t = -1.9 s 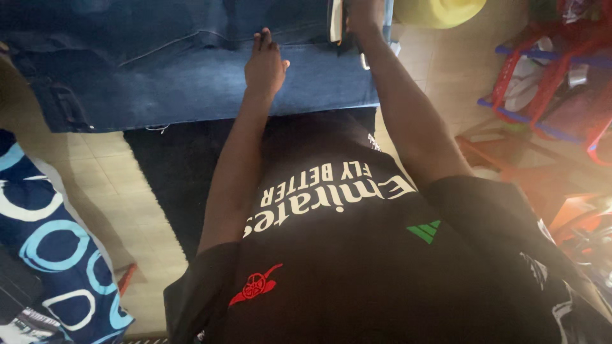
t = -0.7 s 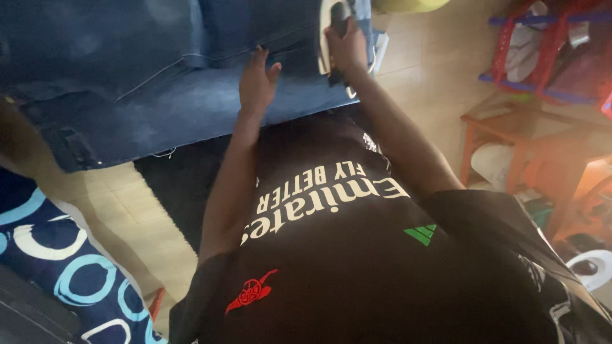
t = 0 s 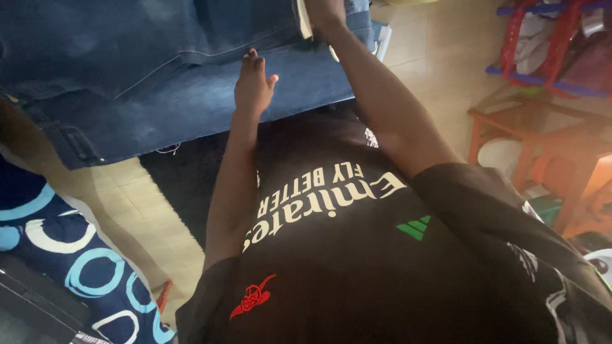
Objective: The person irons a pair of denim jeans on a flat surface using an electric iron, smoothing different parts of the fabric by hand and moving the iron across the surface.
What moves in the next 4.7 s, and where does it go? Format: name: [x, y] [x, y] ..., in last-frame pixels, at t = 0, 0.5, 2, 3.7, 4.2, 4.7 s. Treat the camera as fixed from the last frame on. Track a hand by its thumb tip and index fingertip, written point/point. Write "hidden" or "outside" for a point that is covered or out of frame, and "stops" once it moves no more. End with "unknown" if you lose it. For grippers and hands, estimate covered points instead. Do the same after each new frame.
electric iron with black handle: [310, 17] [317, 18] [277, 56] [286, 77] [286, 76] [334, 55]
left hand: [277, 77]/[261, 58] [277, 78]/[260, 57] [269, 61]/[282, 60] [263, 80]/[279, 75] [261, 78]/[281, 72] [317, 74]/[328, 73]
right hand: outside outside/[319, 9] [295, 66]/[293, 57] [336, 10]/[343, 10] unknown

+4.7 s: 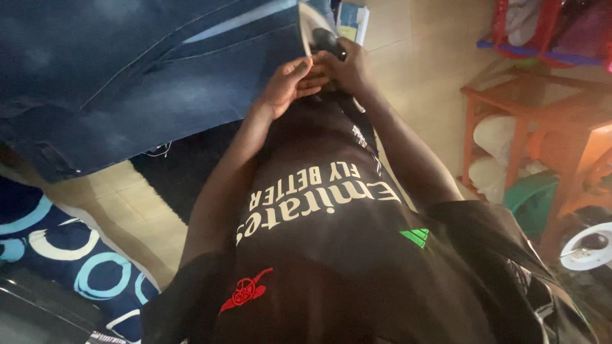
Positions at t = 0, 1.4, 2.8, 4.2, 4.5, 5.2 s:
electric iron with black handle: [321, 40] [357, 41] [357, 43] [337, 54] [344, 57] [345, 40]
blue denim jeans: [158, 72] [175, 75] [172, 58] [160, 70] [133, 65] [138, 60]
left hand: [304, 62]/[317, 60] [271, 66]/[278, 66] [249, 46]/[257, 46] [238, 29]/[222, 8] [205, 22]/[187, 18] [216, 6]/outside
right hand: [320, 54]/[327, 51] [354, 39]/[357, 42] [356, 40]/[359, 43] [336, 58]/[339, 59] [337, 59]/[347, 49] [340, 50]/[349, 39]

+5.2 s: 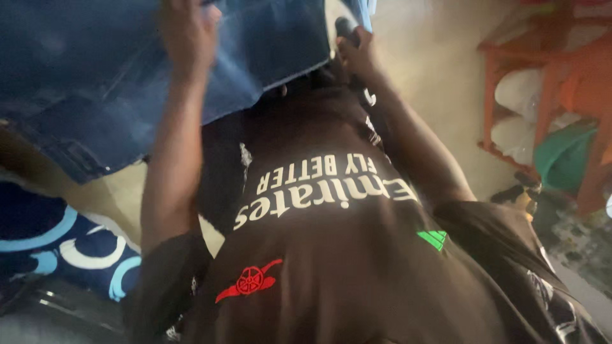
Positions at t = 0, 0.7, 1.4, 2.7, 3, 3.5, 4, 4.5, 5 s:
electric iron with black handle: [342, 31] [312, 15] [324, 14] [327, 28] [319, 31] [321, 26] [308, 31] [328, 40] [333, 39]
blue denim jeans: [143, 72] [156, 57] stops
left hand: [211, 10]/outside [280, 72]/[270, 16] [278, 73]/[268, 14] [275, 74]/[264, 14] [272, 75]/[263, 15] [274, 75]/[263, 14] [273, 74]/[262, 14] [275, 74]/[263, 14] [276, 68]/[263, 11]
right hand: [339, 41]/[347, 29] [305, 10]/[314, 16] [320, 2]/[335, 2] [322, 13]/[328, 14] [312, 17]/[317, 18] [314, 15]/[321, 17] [300, 37]/[312, 33] [322, 43]/[334, 32] [325, 39]/[334, 39]

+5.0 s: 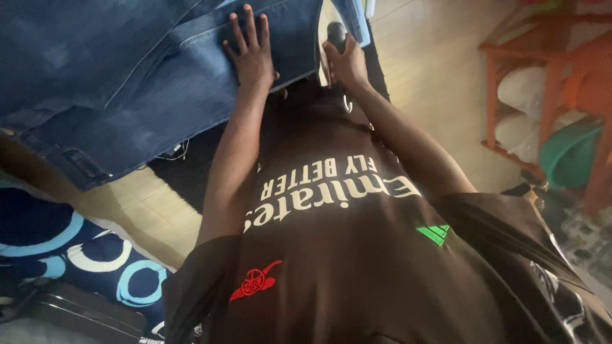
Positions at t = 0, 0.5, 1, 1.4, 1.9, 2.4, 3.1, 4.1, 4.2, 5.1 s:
electric iron with black handle: [333, 42] [336, 39] [334, 41] [312, 30] [317, 26] [321, 31] [321, 31] [323, 28] [321, 28] [331, 41]
right hand: [324, 43]/[334, 42] [330, 36]/[342, 34] [324, 38]/[333, 41] [307, 31]/[319, 25] [311, 16]/[325, 13] [313, 15]/[322, 18] [317, 13]/[322, 16] [317, 29]/[332, 15] [316, 31]/[330, 18] [321, 39]/[329, 47]

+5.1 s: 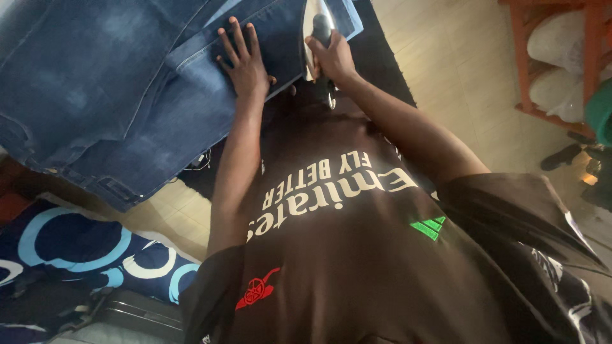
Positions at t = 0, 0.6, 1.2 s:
electric iron with black handle: [318, 38] [322, 38] [304, 54]
right hand: [308, 39]/[318, 44] [312, 38]/[318, 39] [294, 63]/[305, 56]

